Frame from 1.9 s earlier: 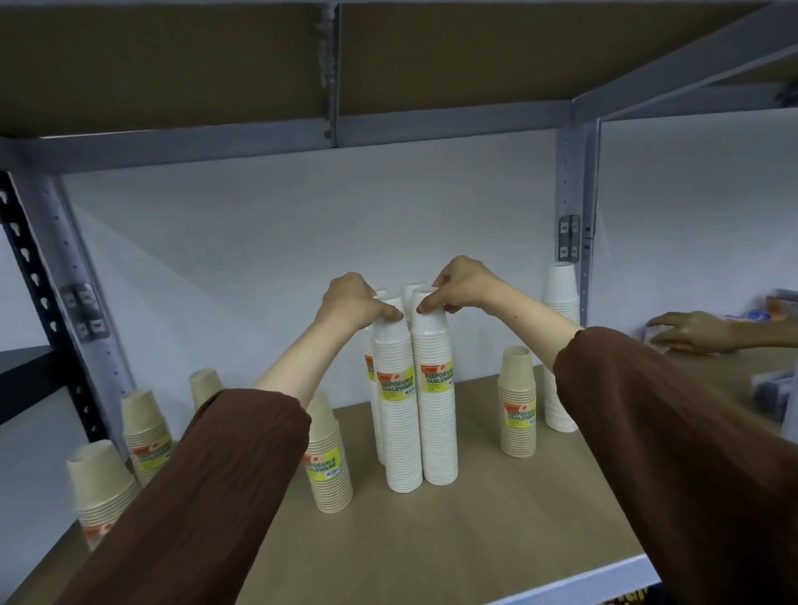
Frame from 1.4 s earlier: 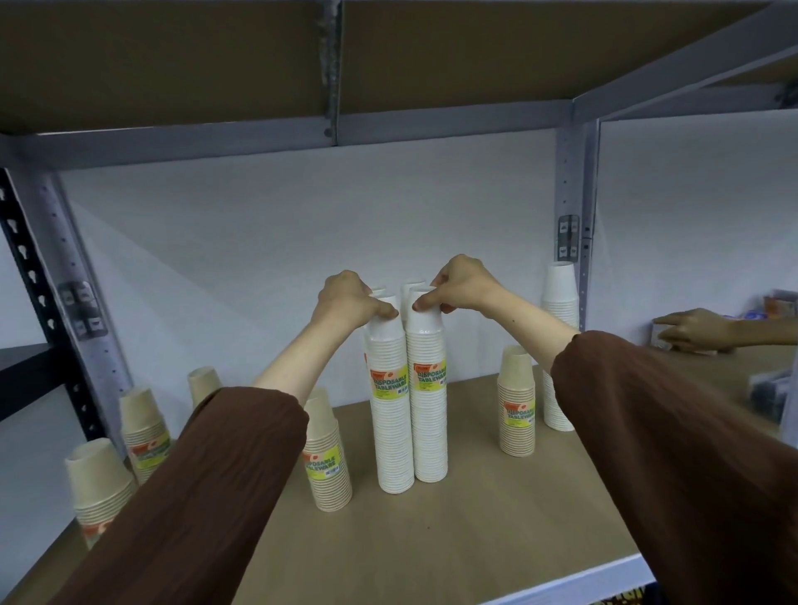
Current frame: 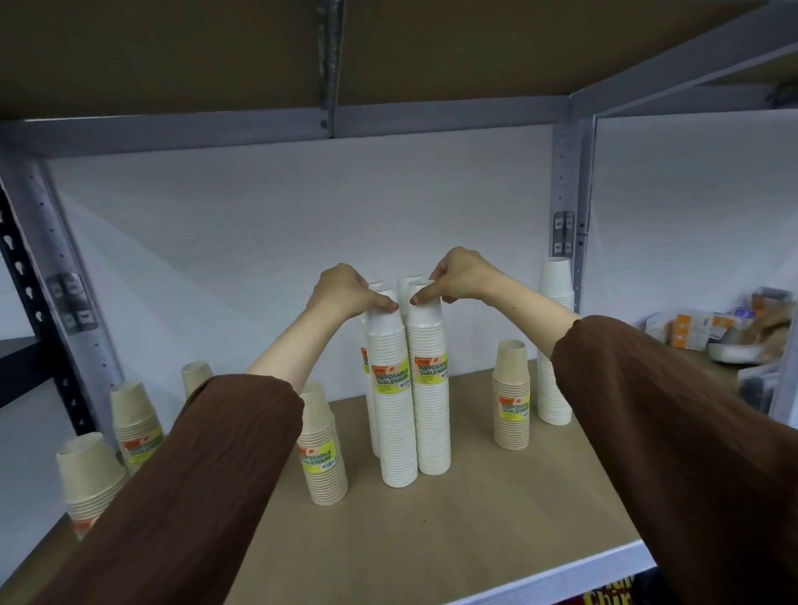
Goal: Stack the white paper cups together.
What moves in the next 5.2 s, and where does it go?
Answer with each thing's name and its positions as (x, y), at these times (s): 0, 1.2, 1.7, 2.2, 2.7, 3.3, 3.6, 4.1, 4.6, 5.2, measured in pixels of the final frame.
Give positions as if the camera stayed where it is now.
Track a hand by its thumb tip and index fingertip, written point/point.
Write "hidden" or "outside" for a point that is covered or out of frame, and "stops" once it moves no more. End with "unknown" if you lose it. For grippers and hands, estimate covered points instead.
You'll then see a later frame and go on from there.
tall white paper cup stack: (552, 343) (552, 343) (558, 340) (573, 327) (447, 396) (424, 405) (424, 405) (426, 403) stops
left hand: (397, 301)/(366, 290) (548, 449)/(543, 445) (548, 458)/(540, 457) (525, 480)/(519, 474) (406, 507)/(406, 503) (382, 519)/(376, 520) stops
right hand: (410, 298)/(432, 290) (555, 261)/(581, 238) (539, 276)/(560, 257) (547, 233)/(566, 217) (429, 290)/(442, 275) (407, 318)/(413, 293) (393, 314)/(413, 296) (396, 310)/(413, 290) (393, 317)/(417, 305) (397, 319)/(423, 304)

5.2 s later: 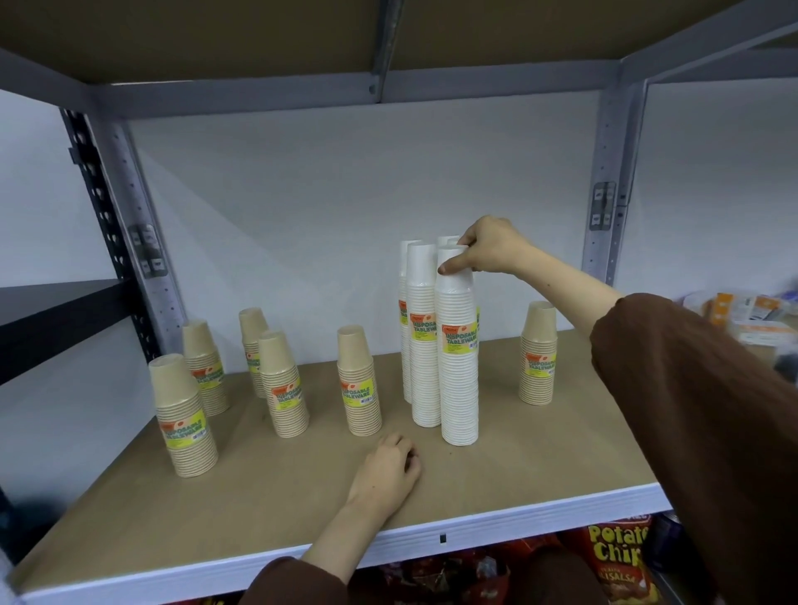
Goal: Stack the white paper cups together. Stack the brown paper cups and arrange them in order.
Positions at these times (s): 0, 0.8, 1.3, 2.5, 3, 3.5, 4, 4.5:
tall white paper cup stack: (458, 346) (451, 327) stops
short brown paper cup stack: (359, 382) (359, 382) (357, 383) (357, 372) (343, 345) stops
short brown paper cup stack: (283, 385) (283, 385) (281, 383) (308, 360) (269, 341) stops
short brown paper cup stack: (183, 417) (183, 417) (183, 417) (183, 417) (183, 417) (183, 417) (167, 410) (167, 410)
left hand: (412, 448)/(410, 447) (306, 329)/(302, 313) (285, 349)/(265, 350) (322, 346)/(317, 329) (286, 324)/(285, 314) (188, 355)/(181, 334) (183, 370)/(190, 346) (171, 374)/(177, 354)
right hand: (437, 269)/(461, 259) (365, 265)/(370, 246) (338, 344)/(349, 324) (342, 338)/(353, 318) (324, 303)/(339, 294) (256, 299)/(266, 285) (239, 318)/(254, 301) (236, 325)/(252, 314)

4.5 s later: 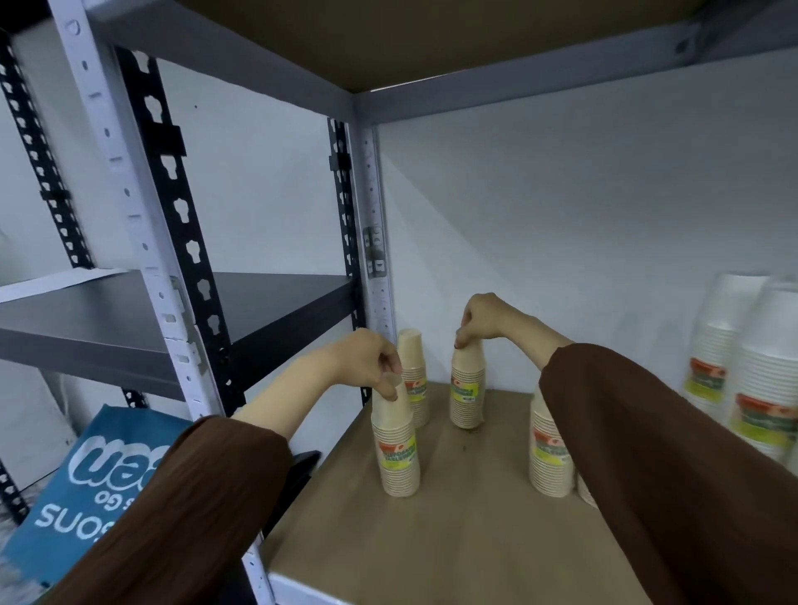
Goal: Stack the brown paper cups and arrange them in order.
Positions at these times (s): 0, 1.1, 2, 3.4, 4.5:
short brown paper cup stack: (397, 440) (584, 504) (572, 485) (561, 473) (561, 473)
short brown paper cup stack: (468, 382) (641, 495) (629, 488) (621, 482) (621, 482)
short brown paper cup stack: (414, 378) (414, 378) (414, 378) (414, 378) (418, 418)
left hand: (398, 395)/(401, 371) (572, 424)/(569, 399) (566, 423)/(575, 388) (398, 374)/(391, 354) (423, 362)/(408, 346)
right hand: (455, 346)/(468, 333) (614, 424)/(612, 397) (609, 422)/(602, 390) (480, 347)/(482, 339) (552, 346)/(554, 334)

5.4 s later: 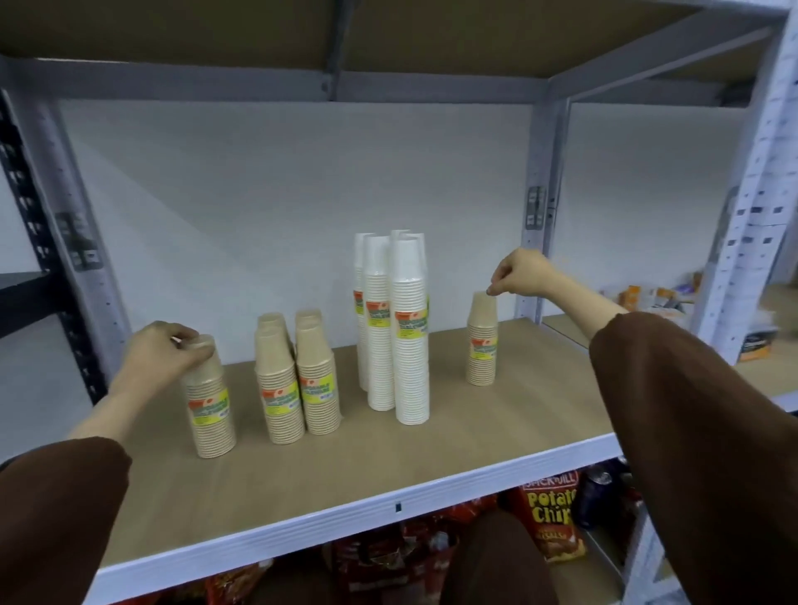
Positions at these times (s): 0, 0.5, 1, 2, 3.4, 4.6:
short brown paper cup stack: (208, 398) (209, 395) (195, 402) (254, 411) (270, 409) (279, 407)
short brown paper cup stack: (483, 339) (482, 340) (486, 346) (310, 401) (320, 399) (325, 399)
left hand: (208, 344)/(194, 337) (206, 350)/(197, 341) (194, 360)/(194, 344) (272, 359)/(268, 340) (282, 372)/(274, 343) (309, 464)/(281, 417)
right hand: (485, 291)/(493, 287) (473, 301)/(490, 283) (479, 306)/(499, 303) (291, 354)/(320, 331) (304, 362)/(323, 340) (309, 462)/(334, 399)

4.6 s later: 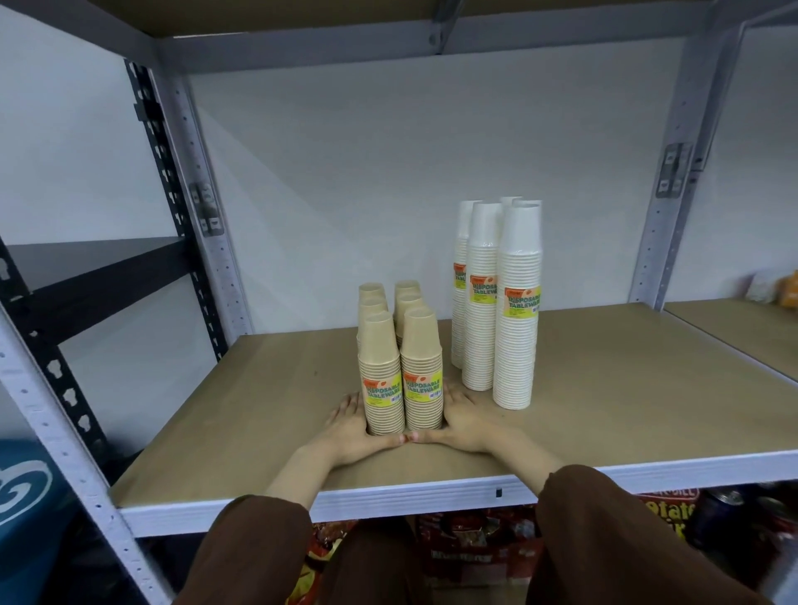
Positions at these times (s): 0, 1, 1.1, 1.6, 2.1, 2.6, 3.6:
left hand: (404, 435)/(376, 385) (394, 437)/(361, 398) (392, 439)/(361, 403) (449, 442)/(441, 438) (501, 414)/(461, 385) (504, 394)/(457, 368) (500, 399)/(459, 373)
right hand: (406, 433)/(428, 373) (414, 438)/(438, 389) (418, 438)/(442, 396) (494, 426)/(499, 429) (517, 420)/(550, 379) (513, 400)/(536, 362) (512, 404)/(524, 364)

